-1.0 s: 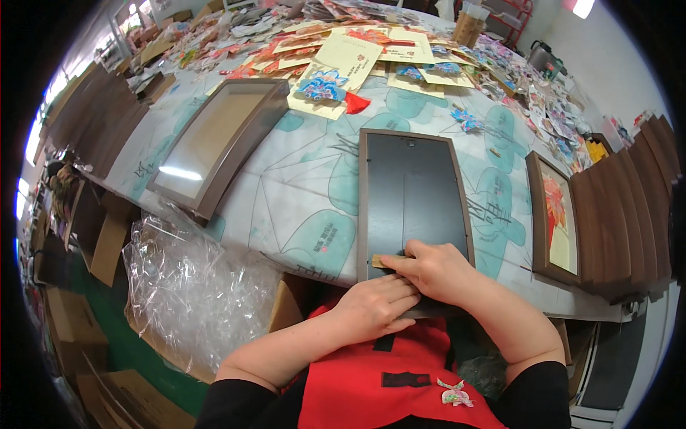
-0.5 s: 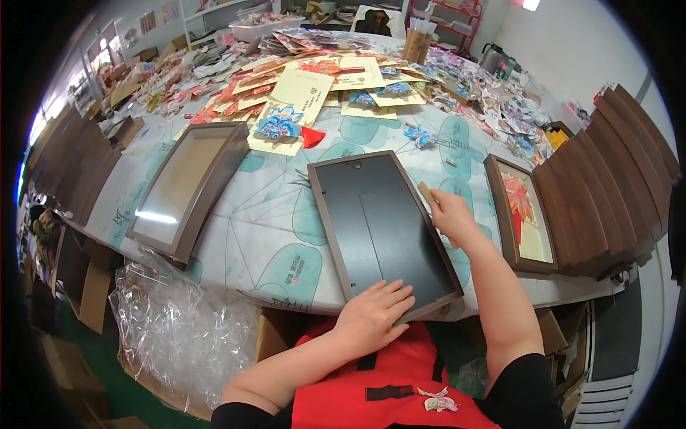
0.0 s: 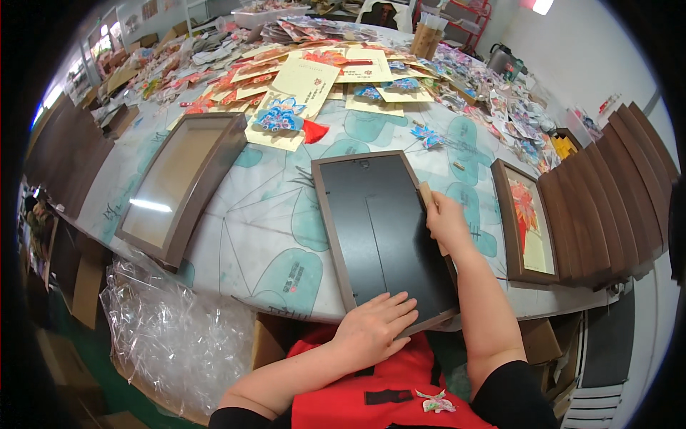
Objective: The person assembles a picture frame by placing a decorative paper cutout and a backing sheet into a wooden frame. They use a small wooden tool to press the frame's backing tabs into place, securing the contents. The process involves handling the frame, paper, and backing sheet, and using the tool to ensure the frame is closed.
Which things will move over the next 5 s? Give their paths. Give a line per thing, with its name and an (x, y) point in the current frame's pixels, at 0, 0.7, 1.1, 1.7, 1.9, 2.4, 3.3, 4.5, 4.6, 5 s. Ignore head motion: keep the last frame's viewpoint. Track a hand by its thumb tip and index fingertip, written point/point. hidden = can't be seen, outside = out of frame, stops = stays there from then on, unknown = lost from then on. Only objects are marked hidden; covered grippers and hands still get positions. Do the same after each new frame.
small flat wooden tool: (432, 212) (416, 205) (446, 220) (435, 252) (435, 249) (435, 253) (448, 258) stops
right hand: (429, 203)/(428, 205) (419, 217)/(421, 202) (445, 221)/(438, 210) (438, 278)/(445, 245) (436, 275)/(440, 243) (443, 274)/(442, 247) (450, 259)/(447, 248) (450, 257)/(444, 237) stops

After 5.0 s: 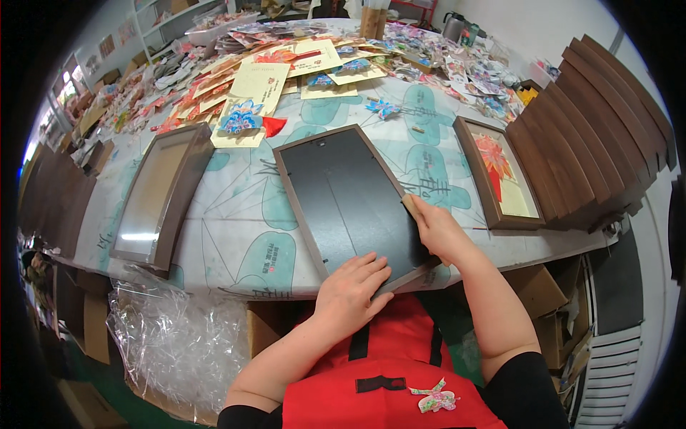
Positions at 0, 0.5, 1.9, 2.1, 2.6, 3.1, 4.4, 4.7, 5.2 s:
small flat wooden tool: (416, 214) (409, 213) (428, 251) (446, 236) (428, 223) (415, 214) hidden (427, 215) (427, 215)
left hand: (388, 294)/(387, 271) (385, 296)/(389, 269) (395, 289)/(401, 253) (396, 290)/(399, 255) (394, 287)/(398, 257) (396, 287)/(400, 257) (396, 286)/(401, 259) (303, 278)/(291, 253) (301, 263)/(291, 237)
right hand: (418, 213)/(413, 199) (414, 226)/(409, 202) (417, 247)/(423, 250) (428, 224)/(423, 216) (411, 214)/(406, 199) (412, 214)/(406, 198) (401, 204)/(398, 190) (409, 229)/(408, 205) (407, 245)/(408, 219)

